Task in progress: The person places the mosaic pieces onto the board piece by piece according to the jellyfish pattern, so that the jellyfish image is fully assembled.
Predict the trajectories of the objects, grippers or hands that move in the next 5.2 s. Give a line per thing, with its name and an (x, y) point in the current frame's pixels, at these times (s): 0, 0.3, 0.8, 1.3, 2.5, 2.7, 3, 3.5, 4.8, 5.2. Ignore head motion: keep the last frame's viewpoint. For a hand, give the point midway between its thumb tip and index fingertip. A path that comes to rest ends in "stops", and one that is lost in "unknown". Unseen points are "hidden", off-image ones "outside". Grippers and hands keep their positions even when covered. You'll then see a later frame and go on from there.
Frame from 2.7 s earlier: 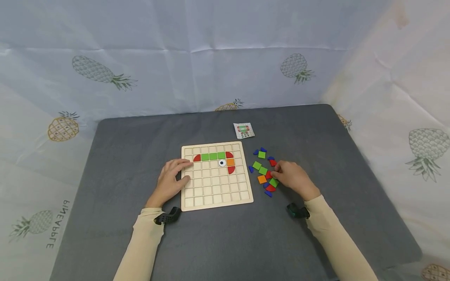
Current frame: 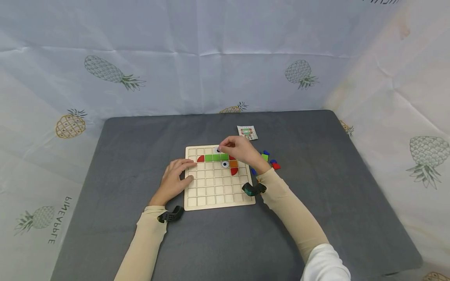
white eye tile: (219, 150) (212, 157) (209, 165) stops
green square tile: (265, 157) (265, 157) (265, 157) (265, 157) (265, 157) (265, 157) (265, 157) (265, 157) (256, 155) (243, 153)
right hand: (219, 150) (213, 156) (209, 163) (211, 162) (245, 145) (253, 145) (261, 144) (265, 150) (256, 155) (243, 153)

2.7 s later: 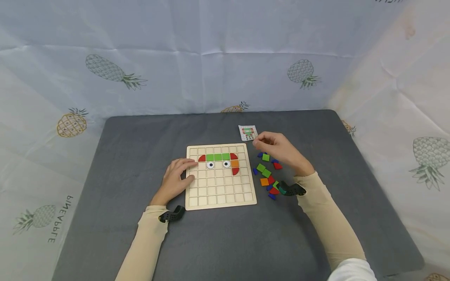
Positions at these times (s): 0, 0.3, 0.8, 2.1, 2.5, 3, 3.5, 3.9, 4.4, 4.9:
green square tile: (266, 157) (266, 157) (266, 157) (258, 155) (244, 153) (232, 162) (227, 168) (228, 172) stops
right hand: (254, 145) (263, 144) (267, 150) (258, 155) (244, 153) (230, 159) (226, 167) (226, 170) (225, 171) (230, 168)

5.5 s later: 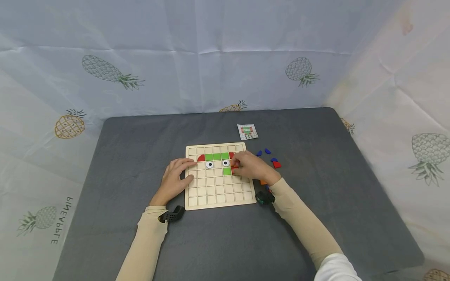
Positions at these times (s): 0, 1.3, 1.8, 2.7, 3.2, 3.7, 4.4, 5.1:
green square tile: (260, 166) (260, 166) (260, 166) (260, 163) (248, 155) (233, 155) (220, 167) (218, 172)
right hand: (231, 171) (255, 157) (259, 166) (259, 164) (249, 157) (232, 157) (220, 165) (217, 171)

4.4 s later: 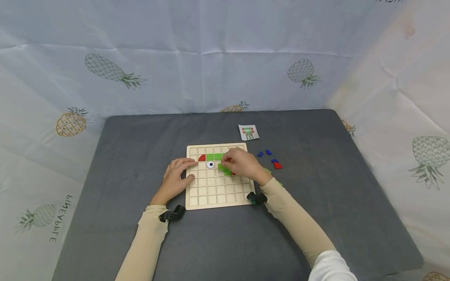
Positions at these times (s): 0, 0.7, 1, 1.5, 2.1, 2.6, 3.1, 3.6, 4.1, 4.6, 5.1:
green square tile: (268, 171) (268, 171) (268, 171) (268, 171) (268, 171) (268, 171) (266, 171) (265, 171) (254, 163) (241, 157) (229, 154)
right hand: (221, 166) (218, 172) (218, 172) (222, 167) (255, 164) (263, 171) (264, 173) (262, 172) (255, 164) (242, 158) (231, 155)

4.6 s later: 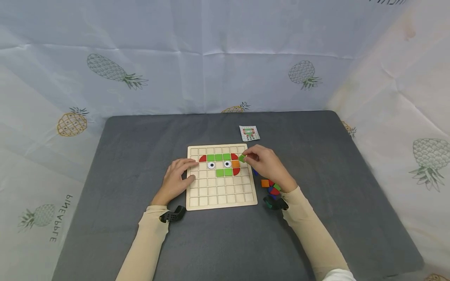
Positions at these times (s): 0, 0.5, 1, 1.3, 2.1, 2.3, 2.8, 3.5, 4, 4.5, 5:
green square tile: (242, 158) (230, 155) (220, 154) (215, 156) (214, 160) (214, 160) (214, 160) (212, 168) (211, 173) stops
right hand: (243, 159) (232, 156) (221, 155) (217, 156) (215, 159) (215, 159) (215, 160) (211, 168) (210, 172) stops

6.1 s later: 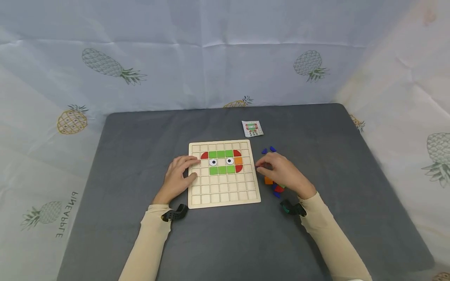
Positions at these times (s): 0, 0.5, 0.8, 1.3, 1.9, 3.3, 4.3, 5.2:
orange square tile: (269, 181) (269, 181) (268, 180) (268, 179) (268, 177) (249, 158) (221, 145) (204, 155)
right hand: (257, 170) (267, 178) (268, 181) (266, 181) (267, 179) (248, 162) (221, 144) (203, 155)

